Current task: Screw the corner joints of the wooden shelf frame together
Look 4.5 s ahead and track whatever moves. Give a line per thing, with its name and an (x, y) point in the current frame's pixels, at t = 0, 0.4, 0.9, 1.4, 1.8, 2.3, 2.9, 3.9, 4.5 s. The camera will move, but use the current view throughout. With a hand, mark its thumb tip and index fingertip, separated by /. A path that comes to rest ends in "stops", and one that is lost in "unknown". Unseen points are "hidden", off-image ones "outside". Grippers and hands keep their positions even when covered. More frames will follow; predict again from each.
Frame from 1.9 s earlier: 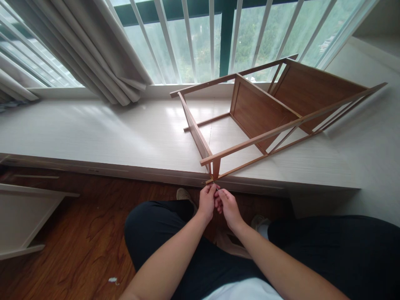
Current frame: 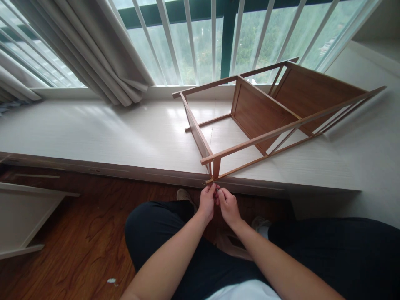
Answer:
wooden shelf frame: (266, 118) (266, 118) (266, 118) (266, 118) (266, 118) (266, 118) (266, 118) (266, 118) (261, 132)
small metal hex key: (217, 190) (217, 189) hidden hidden hidden hidden (218, 192) (275, 193) hidden
left hand: (216, 183)/(218, 188) (216, 183)/(218, 187) (215, 183)/(217, 187) (215, 182)/(217, 187) (215, 182)/(217, 187) (215, 182)/(216, 187) (220, 187)/(220, 192) (234, 176)/(234, 167) (225, 183)/(227, 179)
right hand: (218, 191)/(217, 200) (219, 188)/(217, 195) (216, 189)/(217, 193) (215, 188)/(216, 194) (215, 190)/(220, 192) (214, 189)/(219, 193) (220, 191)/(219, 199) (281, 182)/(273, 186) (304, 178)/(293, 186)

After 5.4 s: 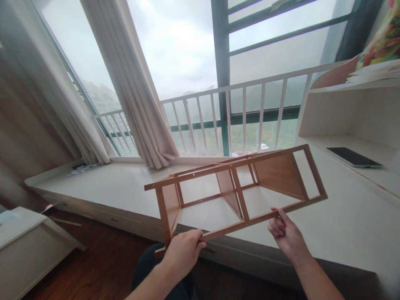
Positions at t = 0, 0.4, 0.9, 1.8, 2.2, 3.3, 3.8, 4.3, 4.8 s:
wooden shelf frame: (233, 194) (228, 184) (226, 178) (227, 179) (229, 179) (233, 178) (233, 178) (233, 178) (234, 175)
left hand: (201, 243)/(201, 246) (191, 228)/(193, 228) (180, 203)/(182, 202) (182, 179)/(184, 178) (186, 172)/(187, 171) unknown
right hand: (278, 209)/(272, 210) (270, 197)/(268, 200) (266, 186)/(263, 190) (259, 172)/(258, 176) (259, 169)/(258, 172) unknown

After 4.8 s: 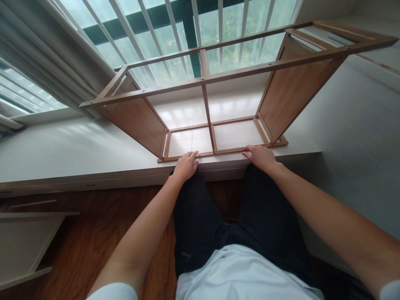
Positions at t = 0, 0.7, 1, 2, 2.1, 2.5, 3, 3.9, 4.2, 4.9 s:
wooden shelf frame: (209, 100) (210, 99) (211, 93) (205, 87) (204, 87) (204, 87) (206, 93) (208, 101) (208, 103) (210, 110)
left hand: (197, 161)/(198, 151) (197, 159)/(198, 157) (197, 159)/(197, 157) (188, 145)/(186, 145) (187, 143)/(185, 144) (184, 137)/(183, 139) (181, 131)/(180, 134) (180, 126)/(179, 128) stops
right hand: (243, 152)/(245, 148) (244, 152)/(246, 150) (248, 152)/(250, 149) (248, 138)/(250, 135) (250, 133)/(251, 133) (250, 128)/(250, 128) (251, 123)/(252, 123) (249, 118)/(251, 117) stops

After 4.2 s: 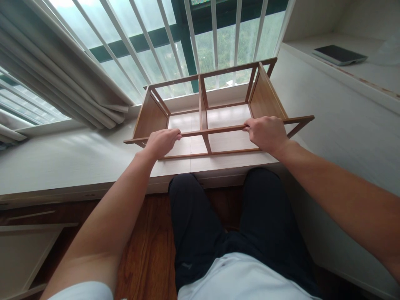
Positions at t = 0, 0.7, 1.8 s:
wooden shelf frame: (206, 114) (209, 121) (225, 119)
left hand: (181, 136)/(179, 139) (180, 136)/(179, 140) (205, 133)/(201, 137)
right hand: (244, 128)/(247, 126) (245, 127)/(247, 126) (270, 123)/(270, 122)

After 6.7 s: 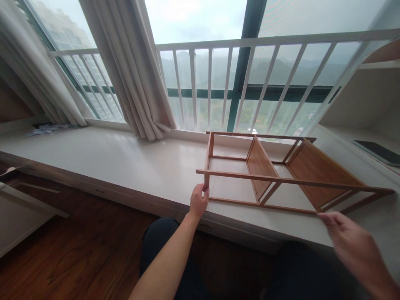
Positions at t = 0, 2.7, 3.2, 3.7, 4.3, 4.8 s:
small metal screw: hidden (199, 196) (198, 201) (196, 198) (205, 194) (205, 180)
left hand: (207, 189)/(208, 189) (198, 190)/(197, 193) (198, 193)/(197, 197) (195, 191)/(194, 193) (205, 188)/(204, 193) (194, 168)/(196, 168)

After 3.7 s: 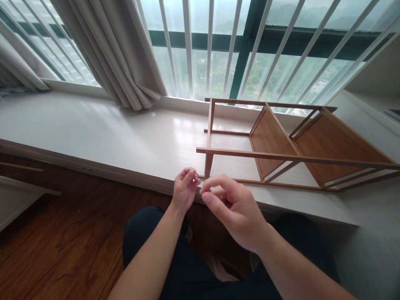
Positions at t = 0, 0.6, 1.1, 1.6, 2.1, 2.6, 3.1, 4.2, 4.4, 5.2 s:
small metal screw: (194, 179) (207, 176) (205, 159) (200, 156) (201, 155) (201, 155) (201, 154) (196, 153) (197, 154) (200, 154)
left hand: (192, 171)/(192, 174) (208, 170)/(206, 175) (191, 144)/(194, 144) (203, 143)/(209, 146) (203, 144)/(209, 146) (203, 145)/(208, 146) (202, 144)/(209, 146) (180, 152)/(189, 152) (180, 153)/(188, 157) (203, 162)/(203, 161)
right hand: (204, 208)/(203, 208) (206, 177)/(202, 181) (206, 163)/(203, 166) (202, 156)/(199, 160) (203, 155)/(201, 158) (202, 154)/(201, 159) (202, 153)/(200, 157) (199, 151)/(197, 156) stops

